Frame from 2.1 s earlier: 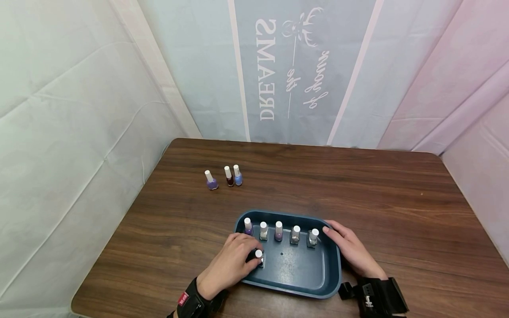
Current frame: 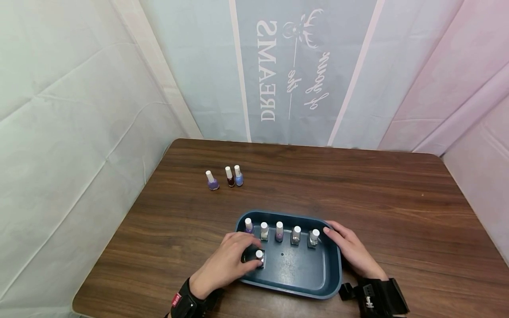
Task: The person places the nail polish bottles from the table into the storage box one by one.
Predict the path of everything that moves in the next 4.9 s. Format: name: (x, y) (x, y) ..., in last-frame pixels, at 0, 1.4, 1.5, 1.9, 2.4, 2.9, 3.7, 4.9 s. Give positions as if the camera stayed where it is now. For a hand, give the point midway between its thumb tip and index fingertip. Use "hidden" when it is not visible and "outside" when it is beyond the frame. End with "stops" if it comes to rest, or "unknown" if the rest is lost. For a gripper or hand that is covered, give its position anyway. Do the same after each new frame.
left hand: (265, 259) (210, 198) (209, 195) (205, 188) (207, 182) (211, 181) (214, 181) (214, 183)

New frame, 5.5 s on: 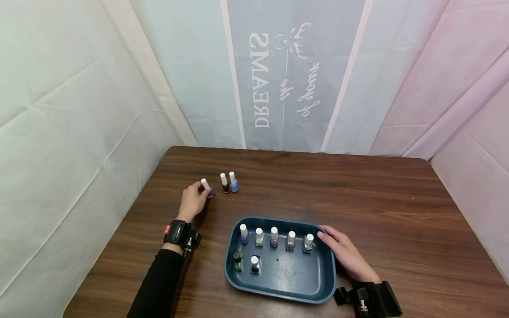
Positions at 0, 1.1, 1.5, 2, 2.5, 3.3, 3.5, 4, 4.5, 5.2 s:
purple nail polish bottle with white cap: (208, 188) (208, 189) (208, 188) (209, 189) (211, 191) (215, 198) (215, 200) (219, 203) (224, 206) (232, 215)
left hand: (210, 190) (210, 190) (211, 189) (212, 190) (214, 192) (218, 201) (219, 202) (223, 206) (228, 208) (236, 218)

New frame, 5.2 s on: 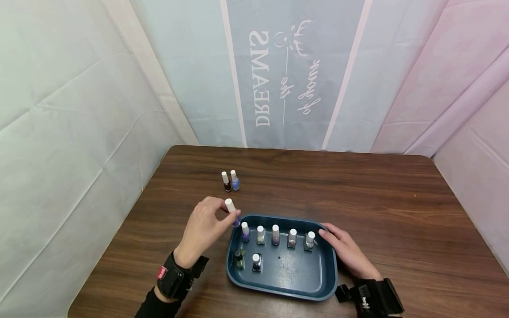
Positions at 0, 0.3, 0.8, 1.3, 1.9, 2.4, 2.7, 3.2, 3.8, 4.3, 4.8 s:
purple nail polish bottle with white cap: (233, 213) (239, 219) (247, 227) (253, 236) (263, 246) (271, 253) (273, 255) (275, 257) stops
left hand: (237, 216) (242, 221) (250, 230) (257, 241) (269, 251) (277, 259) (279, 262) stops

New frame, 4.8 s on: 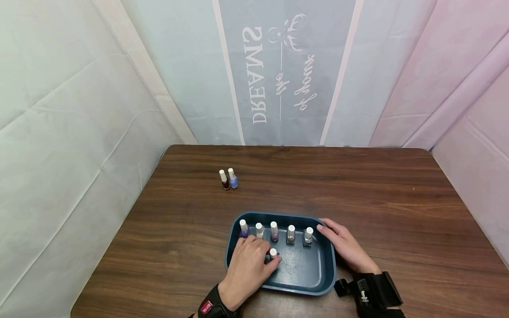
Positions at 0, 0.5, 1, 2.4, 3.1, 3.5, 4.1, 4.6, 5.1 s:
left hand: (279, 261) (278, 261) (277, 262) (219, 178) (223, 179) (225, 179) stops

